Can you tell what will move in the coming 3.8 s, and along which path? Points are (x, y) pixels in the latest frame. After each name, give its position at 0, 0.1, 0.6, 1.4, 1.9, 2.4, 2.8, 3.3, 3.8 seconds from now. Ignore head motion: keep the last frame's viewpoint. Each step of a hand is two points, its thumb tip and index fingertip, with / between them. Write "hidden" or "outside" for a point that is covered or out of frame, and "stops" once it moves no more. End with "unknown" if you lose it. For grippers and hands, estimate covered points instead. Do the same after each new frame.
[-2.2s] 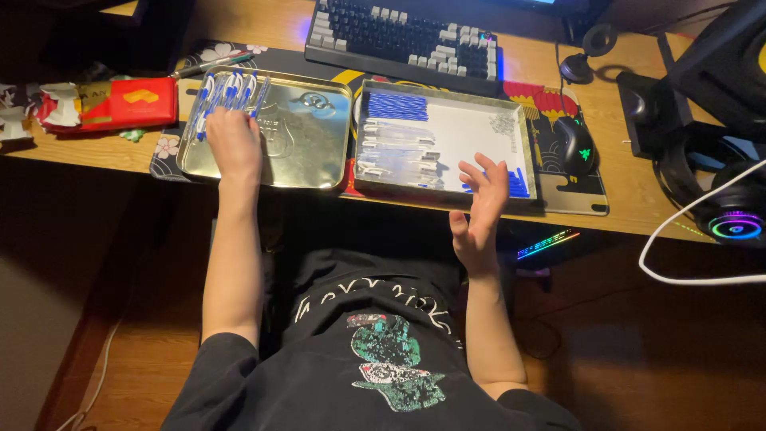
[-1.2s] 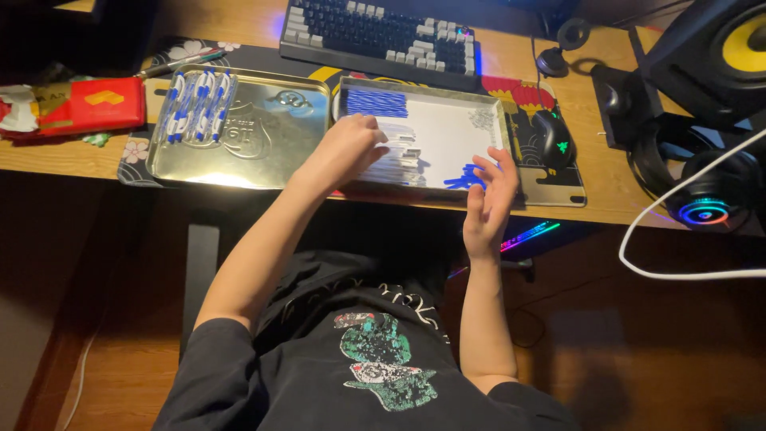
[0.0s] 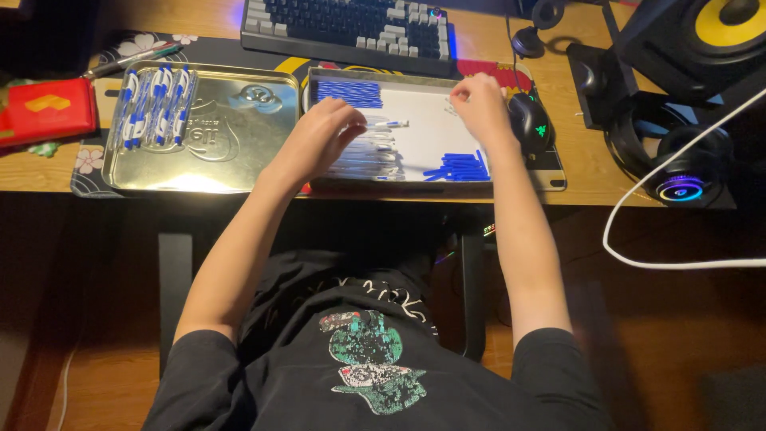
clear pen barrel with white clip: (376, 125) (370, 116) (339, 136) (324, 177) (341, 188) (341, 190) (335, 183) stops
left hand: (363, 130)/(359, 128) (357, 124)/(365, 107) (327, 151)/(338, 134) (328, 188)/(330, 172) (342, 193)/(350, 182) (343, 196)/(349, 187) (339, 191)/(342, 182) (334, 191)/(338, 181) (332, 191)/(336, 179)
right hand: (452, 96)/(451, 101) (465, 88)/(464, 89) (437, 116)/(432, 107) (445, 99)/(441, 91) (369, 189)/(363, 185) (368, 177)/(363, 171) (366, 129)/(356, 129) (360, 108)/(363, 106) (366, 96)/(366, 96)

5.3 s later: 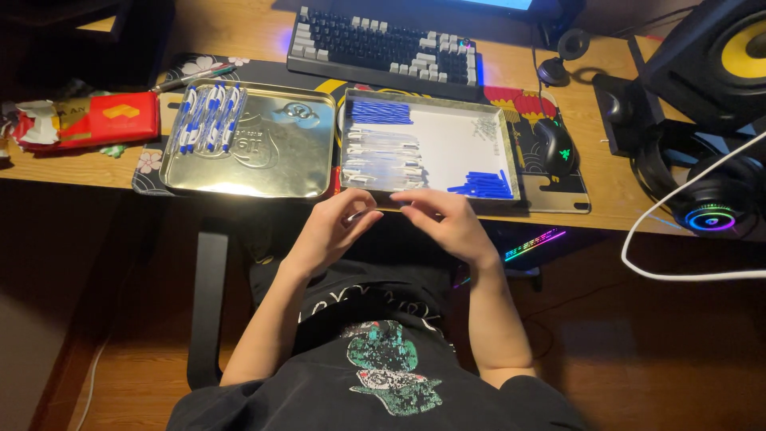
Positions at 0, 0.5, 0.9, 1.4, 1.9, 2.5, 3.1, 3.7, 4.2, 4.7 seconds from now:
clear pen barrel with white clip: (354, 217) (360, 218) (359, 223) (367, 233) (361, 217) (361, 218) (355, 213) (357, 213) (362, 213) (370, 222)
thin blue ink refill: (393, 210) (395, 219) (413, 210) (421, 214) (398, 223) (422, 211) hidden hidden hidden hidden
blue pen plunger: hidden hidden hidden hidden hidden hidden hidden hidden (472, 160) (404, 212)
left hand: (379, 217)/(378, 206) (379, 221)/(383, 215) (383, 227)/(387, 221) (398, 248)/(396, 232) (380, 222)/(389, 204) (381, 219)/(386, 216) (380, 213)/(381, 198) (379, 213)/(380, 203) (383, 216)/(384, 206) (395, 223)/(397, 214)
right hand: (401, 208)/(391, 190) (402, 221)/(393, 215) (448, 194)/(440, 192) (431, 198)/(419, 199) (409, 233)/(401, 229) (430, 211)/(416, 208) (463, 163)/(461, 159) (475, 175)/(472, 176) (475, 170)/(473, 159) (408, 211)/(411, 198)

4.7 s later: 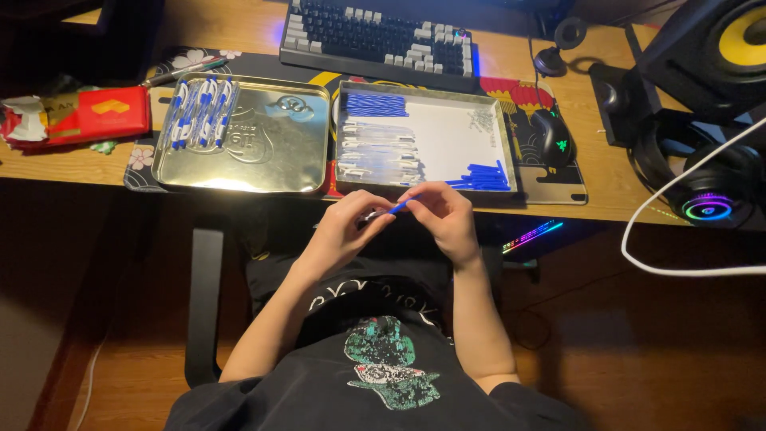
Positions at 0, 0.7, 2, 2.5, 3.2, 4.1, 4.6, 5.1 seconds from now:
clear pen barrel with white clip: (367, 217) (367, 215) (360, 222) (355, 223) (368, 213) (305, 166) (272, 138) (230, 105)
left hand: (392, 218)/(395, 208) (391, 214)/(394, 206) (400, 219)/(404, 217) (401, 226)/(407, 214) (398, 220)/(402, 210) (326, 171)/(329, 150) (277, 147)/(281, 147) (240, 122)/(239, 125)
right hand: (405, 205)/(409, 192) (397, 210)/(399, 202) (381, 246)/(408, 165) (386, 243)/(407, 167) (396, 233)/(418, 168) (431, 218)/(454, 158) (437, 194)/(471, 151) (453, 189)/(487, 150)

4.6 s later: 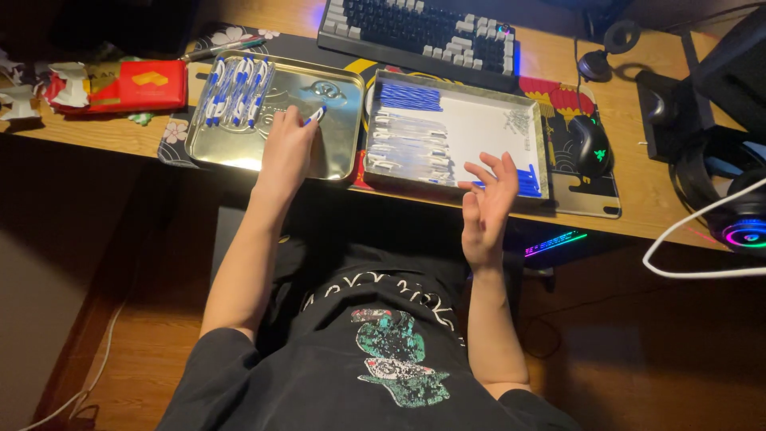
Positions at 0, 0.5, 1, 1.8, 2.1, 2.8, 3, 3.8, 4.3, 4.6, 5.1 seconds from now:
clear pen barrel with white clip: (305, 123) (266, 86) (271, 84) (269, 93) stops
clear pen barrel with white clip: hidden hidden hidden hidden (411, 121) (410, 116) (404, 117) (354, 188) (397, 206) (401, 206) (392, 200)
left hand: (307, 131)/(311, 132) (272, 103)/(271, 106) (270, 95)/(276, 95) (391, 123)/(385, 121) (380, 117)/(378, 120) (399, 125)/(404, 120) (385, 123)/(384, 104) (367, 171)/(361, 160) (416, 212)/(424, 198) (418, 213)/(425, 197) (413, 207)/(416, 190)
right hand: (469, 195)/(509, 154) (486, 191)/(526, 154) (493, 190)/(523, 155) (528, 181)/(552, 154) (541, 141)/(535, 143) (516, 135)/(516, 146) (504, 141)/(504, 145) (502, 117)/(499, 106) (427, 205)/(420, 202) (428, 199)/(423, 196) (465, 174)/(460, 166)

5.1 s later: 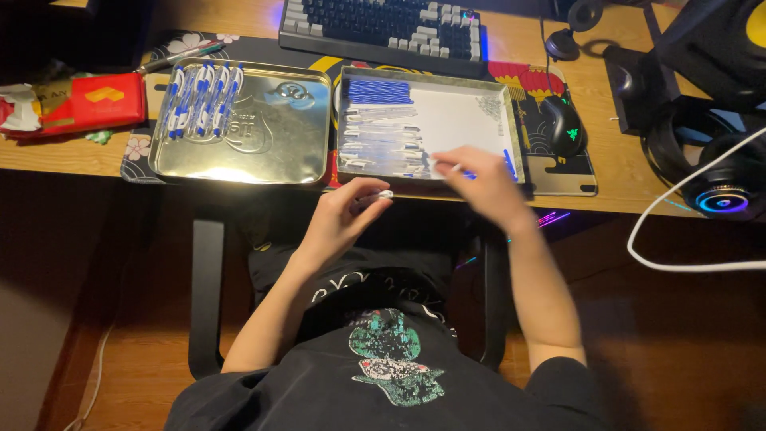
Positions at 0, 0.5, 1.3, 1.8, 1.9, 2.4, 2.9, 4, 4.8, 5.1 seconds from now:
clear pen barrel with white clip: (367, 200) (362, 194) (364, 195) (365, 195) (366, 195) (362, 195) (349, 189) (346, 189) stops
thin blue ink refill: hidden hidden hidden hidden (389, 97) (387, 87) (419, 145) (400, 167) hidden hidden
left hand: (389, 206)/(390, 188) (382, 194)/(386, 180) (380, 197)/(384, 184) (382, 199)/(386, 185) (384, 200)/(387, 185) (379, 197)/(379, 186) (374, 190)/(375, 176) (372, 186)/(373, 180) stops
right hand: (439, 167)/(433, 159) (432, 130)/(428, 122) (413, 101)/(411, 100) (411, 103)/(411, 97) (409, 105)/(409, 99) (413, 84)/(410, 83) (459, 121)/(458, 116) (429, 155)/(427, 149) (474, 161)/(468, 154) (487, 167)/(485, 163)

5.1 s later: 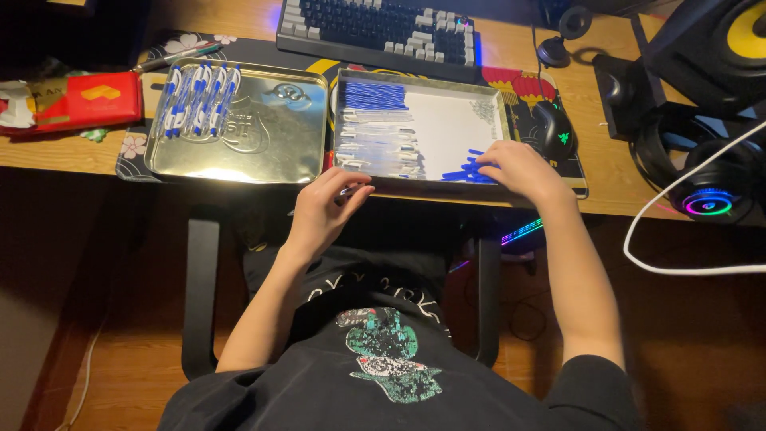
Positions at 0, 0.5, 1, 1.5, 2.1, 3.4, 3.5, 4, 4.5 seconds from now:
clear pen barrel with white clip: (341, 194) (340, 194) (340, 195) (340, 195) (344, 195) (379, 185) (377, 185) (365, 181) (365, 179)
blue pen plunger: hidden hidden hidden hidden (500, 128) (422, 168) (420, 169) (417, 170) (407, 173)
left hand: (371, 190)/(374, 181) (372, 190)/(374, 182) (371, 190)/(373, 182) (371, 189)/(373, 183) (373, 189)/(374, 183) (402, 188)/(410, 171) (402, 186)/(409, 167) (395, 178)/(396, 149) (397, 178)/(397, 143)
right hand: (481, 169)/(478, 166) (483, 170)/(480, 165) (478, 174)/(481, 169) (479, 170)/(484, 166) (482, 128)/(489, 126) (423, 166)/(431, 159) (420, 167)/(428, 160) (418, 168)/(420, 162) (410, 173)/(414, 167)

